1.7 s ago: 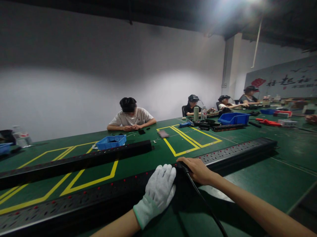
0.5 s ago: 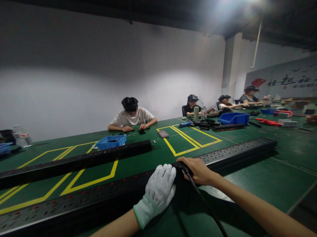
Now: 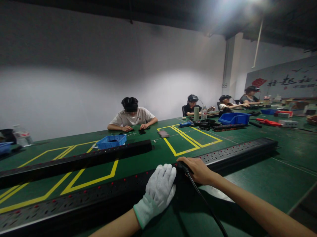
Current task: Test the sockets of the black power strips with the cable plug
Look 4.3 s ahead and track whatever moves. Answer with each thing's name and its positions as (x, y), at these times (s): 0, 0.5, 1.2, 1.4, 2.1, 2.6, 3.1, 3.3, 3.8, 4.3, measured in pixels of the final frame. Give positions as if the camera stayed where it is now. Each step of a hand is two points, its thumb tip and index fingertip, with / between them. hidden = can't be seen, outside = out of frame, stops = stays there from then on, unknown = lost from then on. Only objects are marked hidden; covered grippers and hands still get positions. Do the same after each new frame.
black plug with cable: (182, 168) (182, 167) (183, 166) (184, 166) (194, 154) (173, 163) (173, 165) (175, 163) (170, 159) (171, 156)
left hand: (173, 184)/(176, 169) (174, 184)/(177, 169) (174, 185)/(176, 169) (173, 184)/(176, 169) (161, 188)/(166, 173) (140, 193)/(147, 178) stops
right hand: (188, 171)/(178, 163) (188, 171)/(178, 163) (180, 170)/(179, 163) (180, 168)/(180, 161) (188, 154)/(188, 149) (167, 161)/(169, 160) (168, 163)/(170, 163) (170, 163)/(171, 162) (167, 160)/(168, 160) (166, 158)/(172, 159)

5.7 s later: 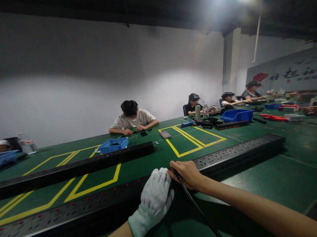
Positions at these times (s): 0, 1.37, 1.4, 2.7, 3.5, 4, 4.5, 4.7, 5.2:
right hand: (170, 170)/(174, 168) (174, 175)/(172, 168) (174, 175)/(172, 167) (175, 178)/(182, 173) (176, 174)/(181, 175) stops

